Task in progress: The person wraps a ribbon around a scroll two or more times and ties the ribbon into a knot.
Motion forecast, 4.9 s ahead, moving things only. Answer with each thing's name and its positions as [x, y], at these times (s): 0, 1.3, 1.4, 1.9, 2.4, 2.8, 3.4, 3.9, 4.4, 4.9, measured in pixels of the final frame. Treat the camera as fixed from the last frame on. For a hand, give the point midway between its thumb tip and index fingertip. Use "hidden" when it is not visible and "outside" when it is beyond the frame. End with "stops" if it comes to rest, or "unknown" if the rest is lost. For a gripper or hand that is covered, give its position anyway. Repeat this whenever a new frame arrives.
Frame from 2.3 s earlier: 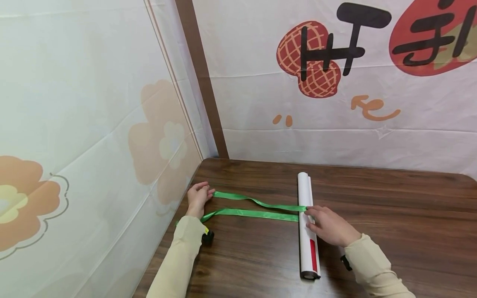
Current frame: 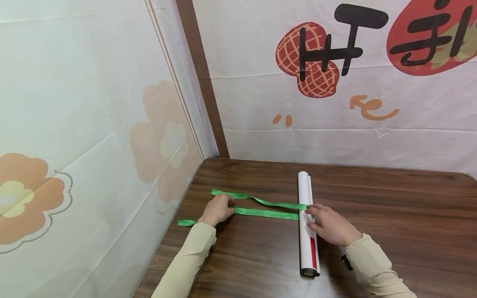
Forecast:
green satin ribbon: [268, 214] [269, 207] [269, 208] [282, 216] [293, 214] [293, 213] [300, 209] stops
left hand: [225, 206] [248, 212] [251, 211] [269, 211] [282, 211] [271, 207] [257, 209] [256, 207] [253, 211] [250, 209]
right hand: [297, 218] [295, 218] [294, 218] [284, 223] [282, 223] [293, 222] [312, 219] [323, 216] [340, 210] [351, 204]

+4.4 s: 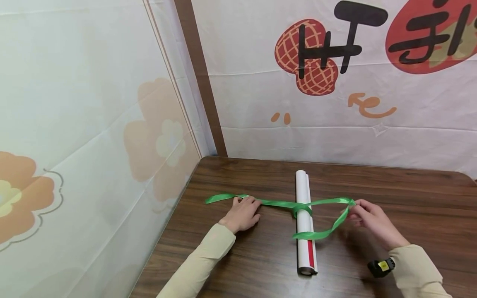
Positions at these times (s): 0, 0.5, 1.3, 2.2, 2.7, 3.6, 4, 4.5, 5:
left hand: [251, 209] [248, 207] [244, 209] [243, 209] [244, 210] [254, 207] [275, 205] [292, 205] [294, 205]
right hand: [339, 208] [350, 202] [365, 213] [396, 208] [402, 215] [382, 215] [348, 217] [332, 217] [322, 218]

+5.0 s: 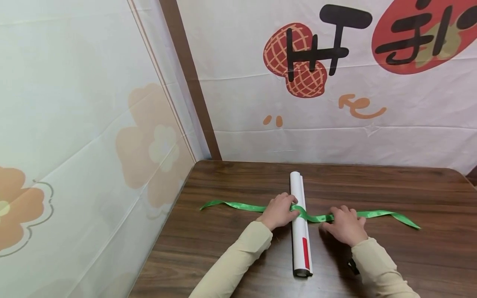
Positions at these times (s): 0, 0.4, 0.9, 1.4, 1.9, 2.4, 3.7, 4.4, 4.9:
right hand: [315, 219] [306, 220] [302, 219] [303, 214] [304, 209] [300, 205] [295, 207] [298, 216] [293, 215]

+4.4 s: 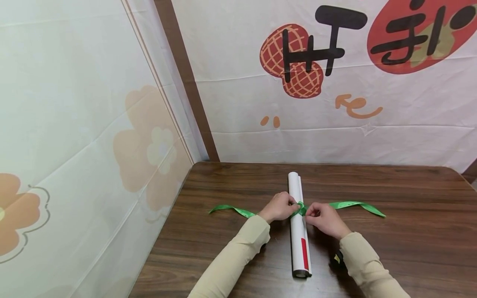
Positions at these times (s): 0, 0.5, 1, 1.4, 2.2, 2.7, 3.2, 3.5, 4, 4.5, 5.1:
left hand: [287, 208] [287, 210] [287, 207] [283, 205] [276, 204] [272, 202] [268, 200] [268, 200] [264, 199] [261, 198] [257, 204]
right hand: [296, 216] [292, 216] [295, 216] [297, 216] [303, 216] [306, 212] [316, 213] [322, 224] [332, 229] [343, 218] [355, 228]

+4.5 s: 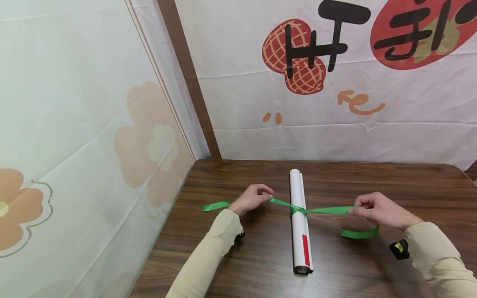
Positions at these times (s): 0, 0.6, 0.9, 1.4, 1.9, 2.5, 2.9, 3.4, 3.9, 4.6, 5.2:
left hand: [262, 195] [258, 201] [255, 202] [253, 203] [252, 203] [250, 204] [245, 206] [232, 211] [232, 202] [264, 203] [266, 205]
right hand: [345, 214] [357, 224] [360, 229] [359, 228] [361, 227] [360, 225] [365, 223] [376, 218] [373, 212] [328, 210] [321, 216]

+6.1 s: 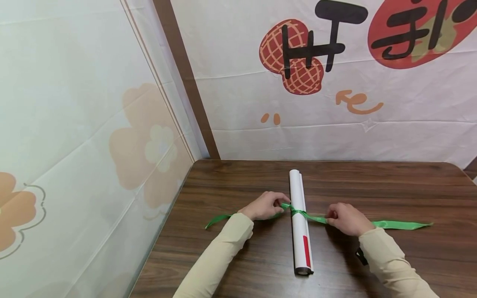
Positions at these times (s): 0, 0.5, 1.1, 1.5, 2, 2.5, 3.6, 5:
left hand: [277, 207] [282, 206] [285, 205] [287, 202] [287, 202] [287, 203] [287, 202] [285, 197]
right hand: [317, 220] [317, 222] [316, 226] [320, 221] [321, 211] [313, 195] [295, 190] [286, 196]

